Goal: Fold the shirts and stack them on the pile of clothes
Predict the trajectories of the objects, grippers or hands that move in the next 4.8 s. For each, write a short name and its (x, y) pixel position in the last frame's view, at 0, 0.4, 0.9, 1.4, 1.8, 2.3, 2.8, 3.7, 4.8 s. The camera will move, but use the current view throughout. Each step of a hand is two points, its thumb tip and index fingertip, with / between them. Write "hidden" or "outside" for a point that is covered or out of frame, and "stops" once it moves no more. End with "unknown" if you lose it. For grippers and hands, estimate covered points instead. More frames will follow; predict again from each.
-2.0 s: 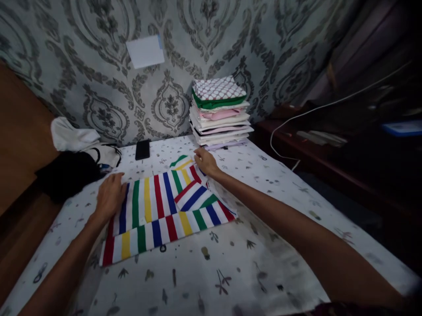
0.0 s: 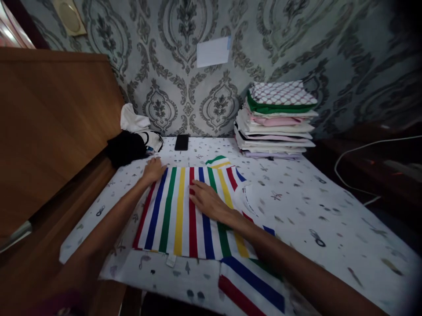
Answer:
left hand: (169, 169)/(166, 163) (170, 161)/(165, 163) (162, 182)/(163, 177) (153, 190)/(153, 189) (152, 191)/(151, 188) (149, 191)/(151, 186) (155, 203)/(148, 196) (148, 178)/(148, 176) (159, 168)/(160, 166)
right hand: (190, 195)/(185, 189) (160, 175)/(167, 169) (169, 172)/(174, 170) (172, 185)/(168, 178) (208, 189)/(209, 179) (213, 192)/(212, 181) (187, 233)/(184, 210) (203, 232)/(194, 218) (145, 243)/(142, 246)

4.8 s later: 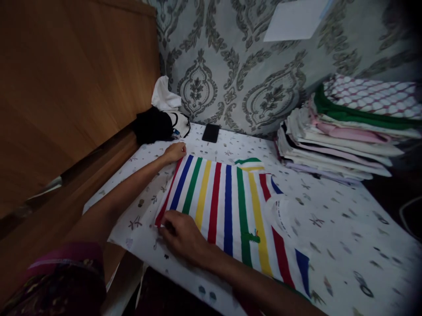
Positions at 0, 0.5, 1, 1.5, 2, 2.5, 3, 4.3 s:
multicolored striped shirt: (221, 206) (222, 207) (219, 212) (219, 213) (217, 212) (215, 210) (219, 209) (225, 223)
left hand: (184, 154)/(185, 153) (171, 173)/(171, 172) (170, 179)/(173, 178) (170, 179)/(172, 179) (213, 180)/(214, 168) (198, 161)/(197, 153) (198, 157)/(195, 157) (184, 175)/(185, 174)
right hand: (164, 229)/(163, 231) (168, 232)/(167, 230) (235, 206)/(235, 192) (243, 198)/(241, 185) (249, 187)/(253, 178) (269, 167)/(269, 168) (273, 158)/(279, 157) (289, 223)/(276, 217)

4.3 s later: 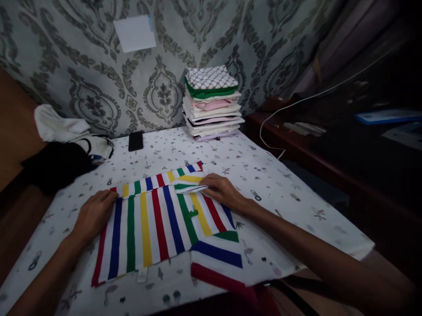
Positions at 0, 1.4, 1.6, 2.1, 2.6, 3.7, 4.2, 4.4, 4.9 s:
left hand: (112, 201)/(118, 198) (147, 194)/(146, 183) (176, 195)/(180, 191) (172, 193)/(177, 195) (195, 209)/(194, 187) (175, 287)/(182, 258) (206, 269)/(212, 270) (199, 243)/(202, 248) (127, 268)/(141, 256)
right hand: (202, 188)/(196, 188) (187, 174)/(185, 171) (190, 188)/(188, 187) (200, 174)/(195, 177) (190, 179)/(187, 169) (235, 239)/(221, 232) (244, 290)/(222, 246) (225, 269)/(209, 238) (217, 215)/(206, 213)

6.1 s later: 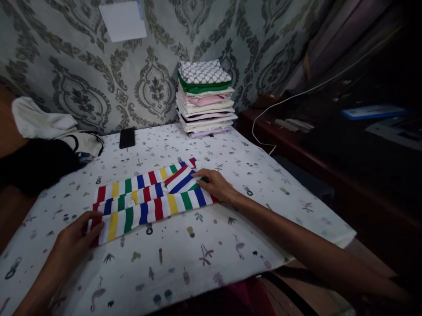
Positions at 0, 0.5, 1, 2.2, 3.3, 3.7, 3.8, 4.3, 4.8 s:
left hand: (102, 220)/(100, 217) (171, 176)/(168, 174) (176, 176)/(174, 178) (101, 216)/(98, 220) (132, 233)/(129, 202) (104, 191)/(103, 176) (112, 189)/(111, 177) (102, 190)/(101, 187) (107, 179)/(110, 173)
right hand: (196, 180)/(188, 175) (226, 176)/(218, 177) (219, 199)/(220, 201) (172, 194)/(171, 182) (158, 228)/(144, 208) (115, 223)/(121, 197) (106, 217)/(117, 192) (74, 259)/(83, 235) (109, 225)/(102, 225)

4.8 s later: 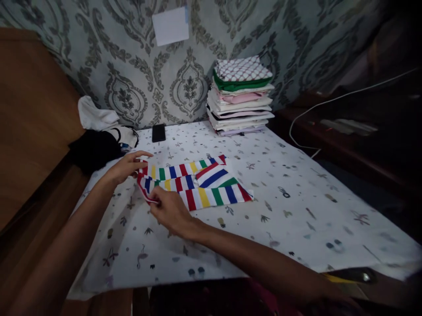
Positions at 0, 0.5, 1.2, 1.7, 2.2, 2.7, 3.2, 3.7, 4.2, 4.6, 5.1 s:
multicolored striped shirt: (187, 184) (202, 185) (204, 186) (204, 184) (202, 185) (202, 184) (202, 184) (205, 184) stops
left hand: (151, 166)/(151, 161) (187, 171)/(186, 169) (191, 164)/(188, 162) (179, 200)/(179, 192) (177, 224)/(174, 219) (159, 173)/(162, 174) (172, 164)/(167, 171) (188, 179)/(186, 167) (204, 190)/(199, 172) (167, 181)/(163, 175) (182, 179)/(179, 177)
right hand: (154, 204)/(149, 203) (193, 202)/(189, 195) (199, 200)/(194, 190) (207, 196)/(205, 190) (170, 182)/(175, 169) (168, 182)/(175, 169) (169, 182)/(177, 168) (192, 161)/(185, 153) (196, 160)/(190, 155) (187, 162)/(185, 159) (214, 153)/(199, 152)

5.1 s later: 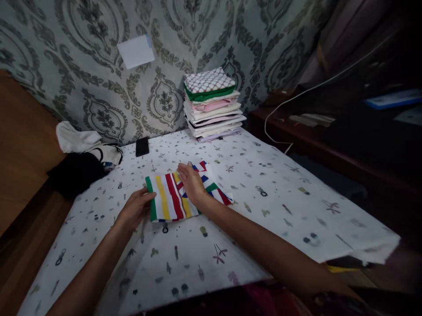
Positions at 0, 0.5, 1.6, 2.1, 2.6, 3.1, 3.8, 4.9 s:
multicolored striped shirt: (185, 192) (204, 187) (205, 185) (207, 185) (205, 187) (205, 186) (208, 189) (206, 187)
left hand: (159, 193)/(158, 190) (197, 177)/(194, 167) (224, 213)/(215, 195) (214, 206)/(212, 205) (211, 158)/(204, 164) (209, 158)/(206, 162) (221, 180)/(220, 172) (213, 190)/(214, 184)
right hand: (189, 163)/(177, 162) (196, 170)/(190, 166) (207, 169)/(207, 158) (215, 167)/(209, 159) (201, 214)/(197, 194) (200, 223)/(195, 197) (238, 220)/(228, 209) (198, 171)/(193, 169)

